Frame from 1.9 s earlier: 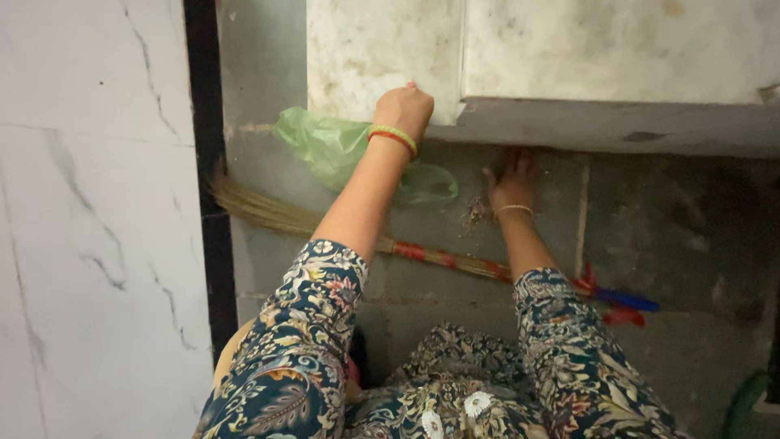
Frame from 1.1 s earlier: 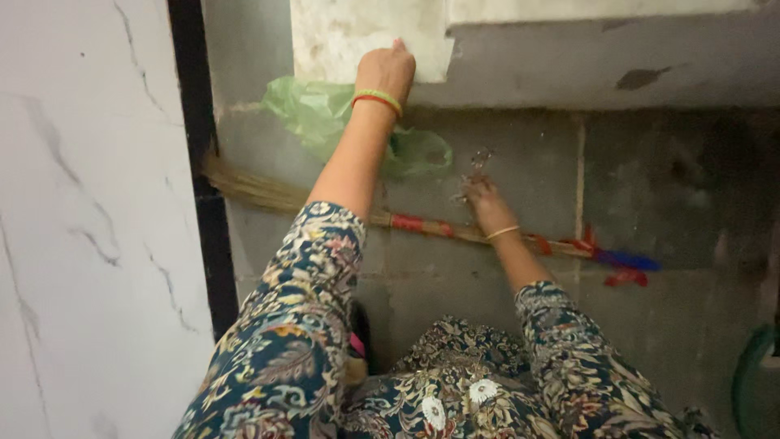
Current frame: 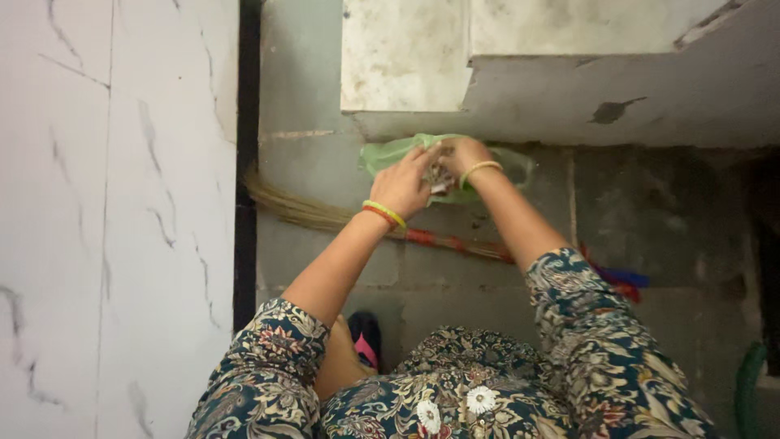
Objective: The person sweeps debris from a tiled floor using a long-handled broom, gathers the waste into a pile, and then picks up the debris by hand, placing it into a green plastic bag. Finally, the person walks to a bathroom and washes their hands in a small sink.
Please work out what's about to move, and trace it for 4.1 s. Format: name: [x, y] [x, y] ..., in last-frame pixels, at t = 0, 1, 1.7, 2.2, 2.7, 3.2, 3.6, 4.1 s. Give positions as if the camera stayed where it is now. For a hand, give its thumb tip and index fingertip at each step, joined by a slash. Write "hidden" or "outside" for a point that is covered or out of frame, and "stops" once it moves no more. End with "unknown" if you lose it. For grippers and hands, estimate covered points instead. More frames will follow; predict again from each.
green plastic bag: [420, 154] [421, 149] [419, 147] [417, 147] [385, 137] [362, 134] [367, 130] [403, 115]
straw broom with red ties and blue handle: [422, 237] [422, 237] [422, 237] [422, 237] [422, 237] [453, 236] [481, 244] [608, 248]
clump of debris with white string: [439, 174] [413, 152] [411, 150] hidden hidden hidden hidden hidden
left hand: [425, 184]/[438, 144] [400, 143]/[393, 101] [396, 145]/[392, 107] [417, 157]/[410, 118] [352, 110]/[331, 76] [329, 109]/[309, 74] [334, 99]/[312, 61] [384, 87]/[366, 46]
right hand: [442, 162]/[444, 157] [492, 182]/[500, 175] [499, 214]/[495, 211] [435, 162]/[435, 148] [449, 209]/[461, 192] [445, 244]/[445, 228] [433, 236]/[453, 228] [551, 237]/[582, 246]

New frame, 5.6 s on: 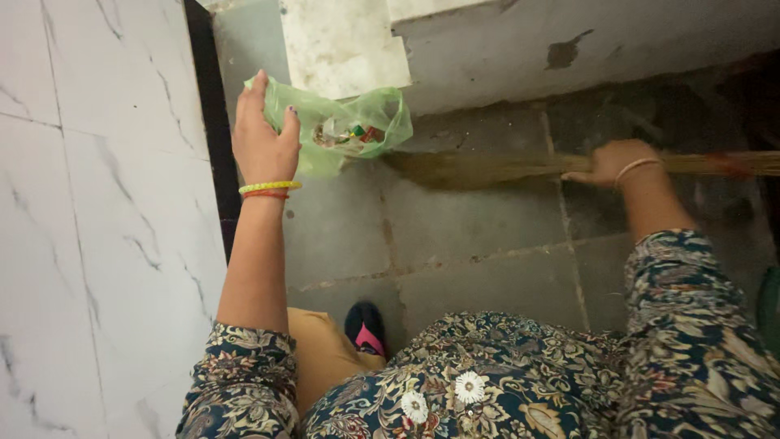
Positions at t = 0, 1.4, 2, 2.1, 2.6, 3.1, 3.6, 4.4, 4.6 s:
green plastic bag: [334, 128] [338, 136] [357, 111] [369, 102] [423, 110] [405, 104] [411, 105] [417, 103] [420, 107]
straw broom with red ties and blue handle: [634, 166] [671, 187] [709, 214] [737, 225] outside [716, 267] outside [732, 356] outside
left hand: [289, 112]/[260, 73] [298, 122]/[272, 84] [316, 85]/[294, 44] [330, 75]/[308, 30] [412, 39]/outside [409, 21]/outside outside/[406, 3] outside/[411, 7] outside/[415, 6]
right hand: [567, 180]/[608, 178] [589, 202]/[631, 190] [613, 201]/[656, 207] [635, 215]/[676, 219] outside [634, 223]/[673, 228] outside [632, 286]/[674, 290] [721, 327]/[772, 347]

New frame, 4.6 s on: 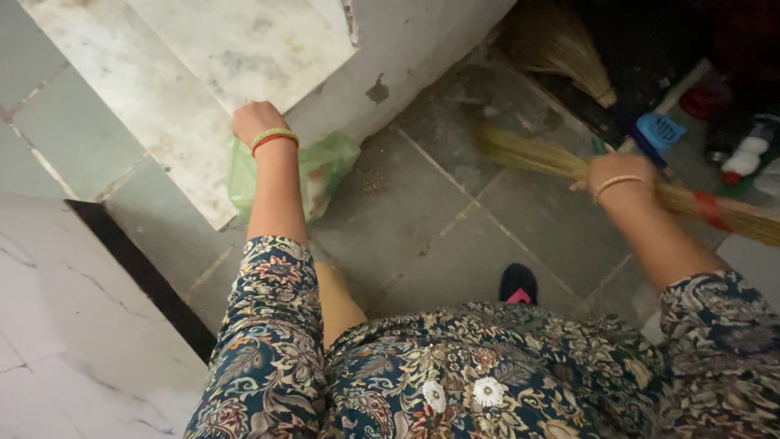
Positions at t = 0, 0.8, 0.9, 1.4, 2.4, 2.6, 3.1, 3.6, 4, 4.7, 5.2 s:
green plastic bag: [310, 173] [313, 171] [314, 173] [310, 176] [269, 280] [281, 283] [275, 269] [248, 277] [235, 289] [244, 287] [224, 294]
straw broom with red ties and blue handle: [640, 189] [539, 204] [566, 182] [500, 154] [449, 150] [446, 133] [461, 150] [455, 168] [426, 181] [433, 154] [373, 203]
left hand: [258, 110]/[264, 114] [261, 110]/[266, 117] [260, 110]/[265, 117] [247, 115]/[252, 126] [227, 250]/[221, 248] [236, 254]/[229, 253] [225, 261]/[216, 259] [173, 279]/[159, 276] [157, 292]/[144, 291] [170, 283]/[159, 282] [146, 308]/[132, 310]
right hand: [571, 189]/[602, 182] [486, 211]/[508, 195] [514, 192]/[533, 172] [467, 175]/[480, 153] [457, 119]/[419, 120] [446, 109]/[409, 111] [469, 126]/[430, 137] [463, 151]/[427, 152] [436, 149]/[397, 161] [454, 129]/[418, 140] [374, 188]/[344, 200]

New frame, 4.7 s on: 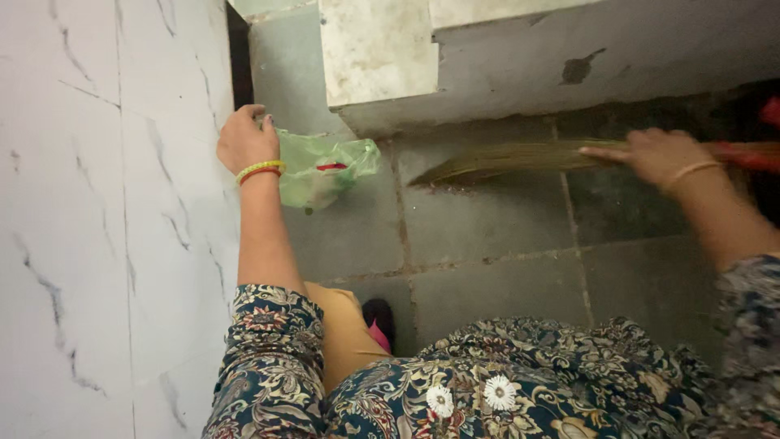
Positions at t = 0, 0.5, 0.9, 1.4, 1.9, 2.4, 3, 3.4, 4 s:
green plastic bag: [321, 168] [301, 162] [324, 178] [370, 154] [375, 152] [349, 156] [354, 148] [362, 142] [352, 139]
straw broom with red ties and blue handle: [670, 155] [529, 167] [656, 159] [618, 221] [605, 227] [590, 196] [595, 201] stops
small pile of crumbs and dirt: [453, 188] [453, 188] [453, 188] [453, 188] [453, 188] [453, 188] [429, 181] [429, 177] [436, 183]
left hand: [266, 117]/[258, 110] [234, 123]/[223, 117] [294, 124]/[287, 112] [331, 121]/[326, 109] [343, 138]/[335, 120] [317, 110]/[311, 103] [344, 128]/[345, 118] [362, 142]/[361, 122] [388, 154]/[388, 140]
right hand: [637, 160]/[583, 146] [496, 165]/[458, 156] [630, 162]/[574, 156] [595, 215]/[572, 194] [598, 234]/[552, 206] [561, 194]/[553, 175] [439, 235]/[426, 213] [445, 222]/[457, 194] [457, 223]/[454, 219]

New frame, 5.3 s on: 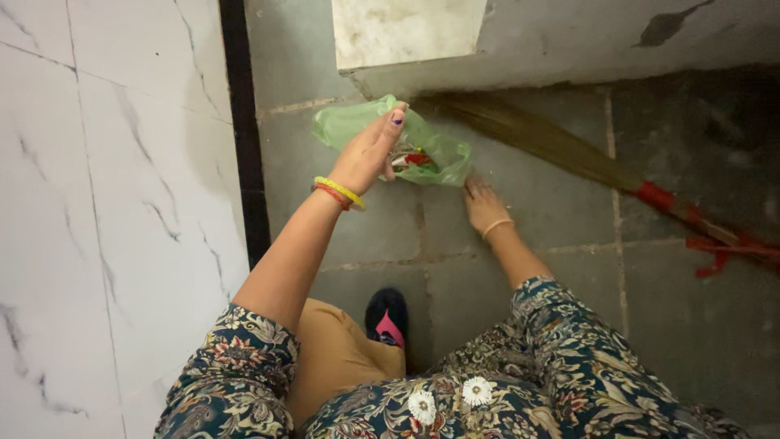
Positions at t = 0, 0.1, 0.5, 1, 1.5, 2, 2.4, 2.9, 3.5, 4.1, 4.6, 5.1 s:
left hand: [396, 117]/[403, 107] [400, 118]/[404, 107] [413, 132]/[413, 119] [433, 144]/[422, 127] [437, 142]/[423, 119] [433, 141]/[418, 123] [440, 153]/[425, 127] [438, 155]/[423, 124] [432, 146]/[417, 121] [401, 113]/[407, 114] [411, 116]/[408, 116] [414, 122]/[410, 118]
right hand: [472, 202]/[468, 185] [475, 213]/[470, 194] [473, 210]/[476, 184] [495, 227]/[489, 220] [443, 163]/[447, 148] [506, 215]/[506, 200] [492, 217]/[493, 209] [479, 219]/[483, 200] [489, 205]/[491, 202] [470, 146]/[458, 133] [476, 251]/[471, 213] [467, 231]/[466, 201]

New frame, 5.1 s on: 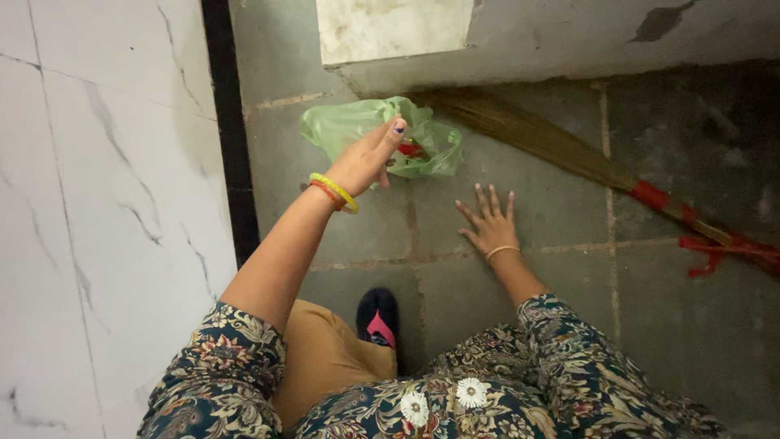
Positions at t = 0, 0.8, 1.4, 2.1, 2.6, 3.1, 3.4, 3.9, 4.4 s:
left hand: [399, 125]/[397, 117] [414, 135]/[408, 124] [415, 142]/[406, 125] [409, 146]/[402, 128] [419, 150]/[407, 132] [417, 145]/[404, 122] [418, 148]/[405, 125] [426, 149]/[410, 127] [435, 148]/[418, 124]
right hand: [459, 231]/[458, 200] [480, 215]/[483, 199] [507, 207]/[512, 200] [482, 219]/[476, 202] [492, 209]/[494, 212] [447, 165]/[449, 150] [476, 243]/[469, 220] [489, 229]/[506, 191] [476, 229]/[498, 193]

